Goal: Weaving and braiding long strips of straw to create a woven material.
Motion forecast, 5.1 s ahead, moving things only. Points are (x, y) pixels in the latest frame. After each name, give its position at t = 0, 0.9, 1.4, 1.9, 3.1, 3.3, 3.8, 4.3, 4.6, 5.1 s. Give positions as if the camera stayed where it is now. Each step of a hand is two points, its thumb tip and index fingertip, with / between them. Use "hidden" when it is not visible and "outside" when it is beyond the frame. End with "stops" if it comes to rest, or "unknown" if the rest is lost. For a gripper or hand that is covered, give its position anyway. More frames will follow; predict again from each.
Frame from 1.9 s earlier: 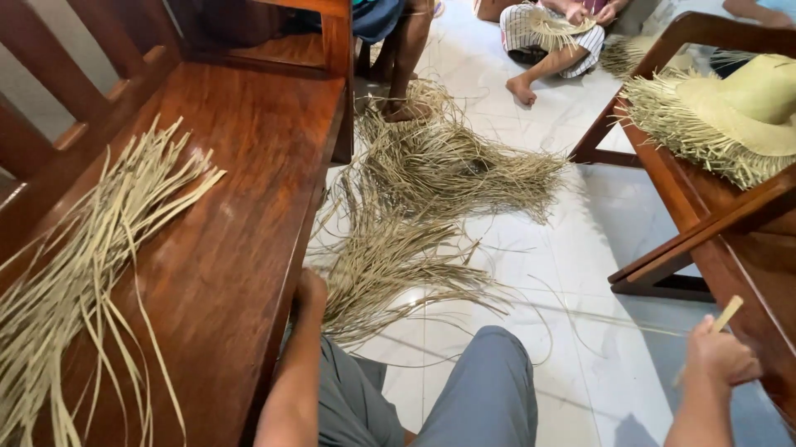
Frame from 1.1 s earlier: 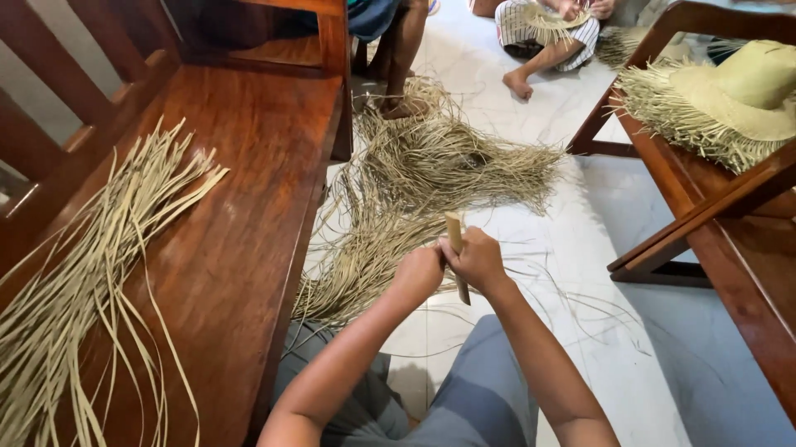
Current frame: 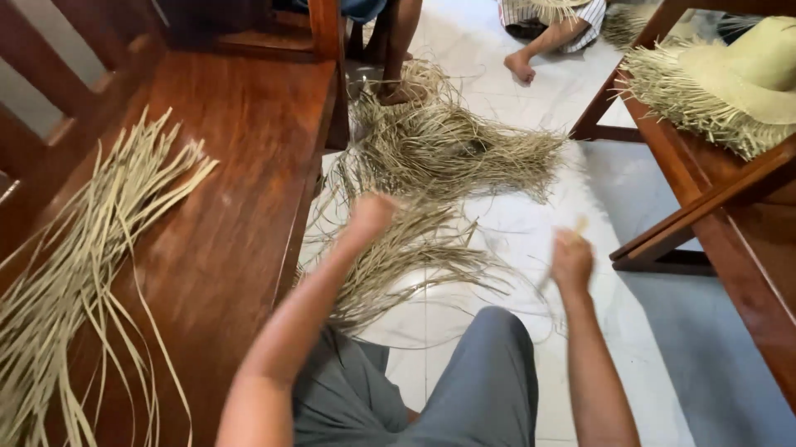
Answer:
flat bamboo stick: (563, 253) (498, 247) (581, 268) (524, 246) (545, 277) (563, 298) (513, 313) (455, 263) (480, 247) (608, 322)
few long straw strips: (479, 233) (460, 241) (481, 238) (478, 254) (477, 250) (491, 252) (473, 290) (448, 271) (456, 263) (465, 259)
left hand: (394, 215)/(389, 216) (409, 242)/(414, 250) (374, 208)/(379, 217) (447, 244)/(457, 250) (373, 222)/(380, 235) (380, 204)/(391, 210) (434, 261)/(433, 266) (437, 280)/(432, 287) (433, 274)/(435, 281) (337, 201)/(338, 206)
right hand: (559, 249)/(560, 246) (493, 244)/(505, 250) (568, 253)/(582, 265) (514, 228)/(513, 218) (549, 254)/(555, 275) (566, 274)/(569, 290) (492, 302)/(490, 325) (433, 261)/(452, 276) (470, 249)/(478, 267) (600, 310)/(607, 332)

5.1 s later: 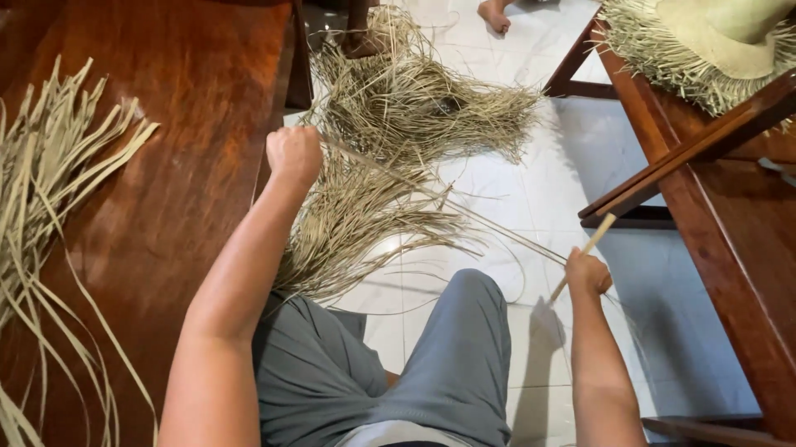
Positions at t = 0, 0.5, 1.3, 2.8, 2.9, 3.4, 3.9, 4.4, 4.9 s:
flat bamboo stick: (581, 258) (460, 156) (507, 186) (458, 177) (472, 173) (551, 220) (483, 186) (447, 194) (484, 191)
few long straw strips: (448, 202) (434, 171) (446, 193) (440, 202) (447, 195) (437, 202) (461, 210) (436, 221) (441, 207)
left hand: (308, 141)/(310, 147) (423, 174)/(421, 180) (386, 190)/(385, 199) (433, 204)/(436, 221) (430, 201)/(438, 216) (259, 161)/(275, 167) (453, 203)/(459, 197) (443, 225)/(444, 236) (405, 208)/(414, 218)
right hand: (575, 248)/(579, 267) (431, 160)/(444, 169) (500, 184)/(503, 198) (443, 175)/(450, 198) (458, 176)/(466, 193) (545, 216)/(548, 230) (463, 186)/(489, 207) (433, 198)/(457, 217) (468, 192)/(484, 206)

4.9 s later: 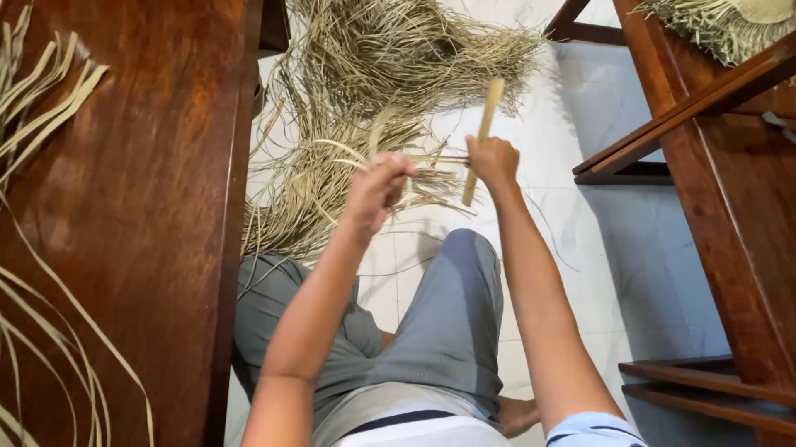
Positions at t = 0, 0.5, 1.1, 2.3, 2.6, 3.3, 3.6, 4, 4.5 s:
flat bamboo stick: (481, 142) (566, 178) (509, 187) (546, 149) (569, 176) (566, 147) (446, 176) (429, 175) (512, 183)
few long straw strips: (438, 159) (377, 113) (447, 186) (468, 167) (459, 157) (424, 159) (422, 186) (411, 191) (455, 189)
left hand: (402, 160)/(412, 171) (370, 144)/(383, 141) (431, 193)/(438, 210) (446, 176)/(460, 184) (362, 142)/(383, 142) (413, 183)/(420, 196) (432, 206)/(436, 211) (429, 199)/(425, 218) (389, 180)/(407, 190)
right hand: (464, 142)/(480, 159) (545, 170)/(535, 171) (474, 170)/(455, 169) (532, 124)/(528, 133) (550, 162)/(552, 181) (544, 153)/(530, 142) (425, 180)/(433, 183) (413, 172)/(438, 195) (503, 173)/(511, 193)

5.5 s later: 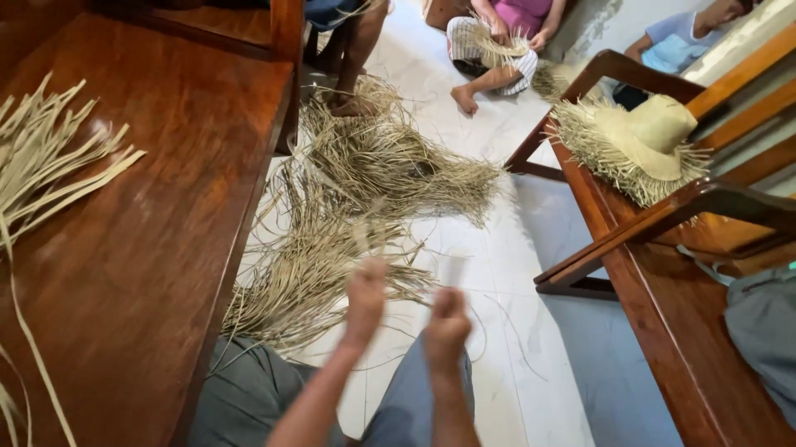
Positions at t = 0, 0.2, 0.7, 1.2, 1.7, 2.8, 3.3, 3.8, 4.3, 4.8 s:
flat bamboo stick: (448, 298) (496, 324) (471, 294) (541, 303) (541, 300) (435, 279) (467, 249) (541, 333) (483, 301) (435, 269)
few long straw strips: (373, 242) (401, 291) (433, 298) (445, 263) (443, 314) (419, 290) (440, 257) (368, 249) (423, 261) (414, 270)
left hand: (378, 261)/(393, 279) (367, 265)/(373, 274) (423, 304)/(426, 322) (327, 266)/(339, 285) (411, 321)/(413, 319) (410, 294)/(409, 300) (418, 259)/(426, 277) (106, 95)/(120, 100) (386, 254)/(387, 259) (404, 283)/(402, 285)
right hand: (465, 294)/(456, 298) (477, 304)/(460, 299) (456, 275)/(456, 274) (534, 289)/(537, 312) (524, 279)/(504, 301) (414, 270)/(431, 280) (453, 241)/(464, 259) (538, 324)/(543, 342) (477, 282)/(474, 263) (419, 260)/(420, 276)

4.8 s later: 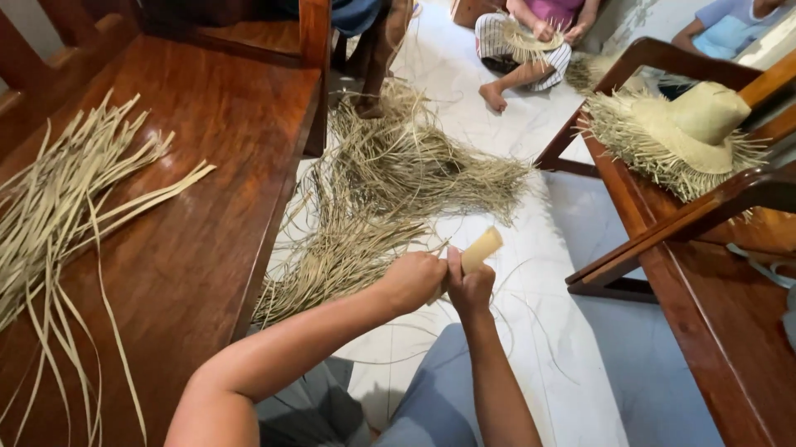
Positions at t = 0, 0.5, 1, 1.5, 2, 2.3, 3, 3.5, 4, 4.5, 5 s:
flat bamboo stick: (466, 262) (548, 298) (459, 258) (490, 278) (503, 300) (506, 278) (553, 286) (465, 274) (527, 297) (506, 301) (514, 276)
few long straw strips: (445, 263) (458, 246) (441, 262) (454, 254) (470, 264) (473, 287) (447, 218) (450, 287) (324, 206) (467, 293) (425, 265)
left hand: (435, 276)/(433, 278) (372, 210)/(361, 202) (437, 264)/(433, 267) (412, 224)/(429, 240) (450, 272)/(460, 279) (463, 286)/(470, 299) (406, 253)/(415, 253) (443, 292)/(446, 302) (299, 229)/(306, 237) (457, 294)/(462, 305) (357, 263)/(359, 272)
right hand: (450, 253)/(451, 269) (539, 287)/(540, 295) (440, 247)/(456, 261) (484, 267)/(492, 282) (485, 280)/(474, 270) (482, 267)/(479, 278) (539, 277)/(538, 280) (450, 262)/(451, 277) (522, 280)/(520, 301) (471, 279)/(461, 294) (509, 260)/(498, 280)

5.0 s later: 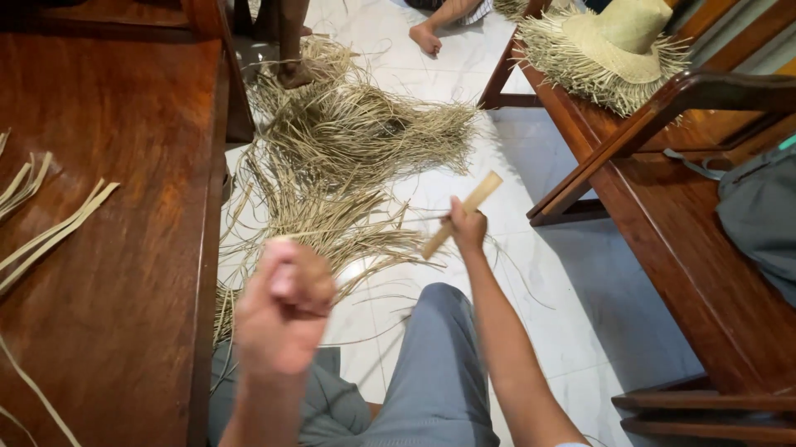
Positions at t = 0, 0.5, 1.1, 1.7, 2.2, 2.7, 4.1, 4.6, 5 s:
flat bamboo stick: (461, 215) (405, 197) (405, 198) (488, 246) (387, 235) (416, 266) (462, 285) (434, 248) (441, 253)
few long straw strips: (367, 226) (341, 202) (377, 209) (203, 170) (342, 206) (249, 239) hidden hidden hidden
small bunch of straw strips: hidden hidden hidden hidden hidden hidden (370, 229) (378, 219) (364, 249)
left hand: (281, 248)/(284, 257) (332, 188)/(347, 184) (363, 212)/(369, 217) (241, 184)/(261, 169) (353, 207)/(370, 187) outside/(19, 164) (374, 248)/(376, 246) (388, 236)/(392, 235) (348, 270)/(352, 260)
right hand: (454, 200)/(446, 222) (381, 188)/(406, 199) (383, 191)/(402, 208) (483, 239)/(483, 247) (358, 236)/(352, 236) (411, 271)/(405, 268) (453, 297)/(450, 293) (431, 253)/(418, 229) (414, 248)/(417, 256)

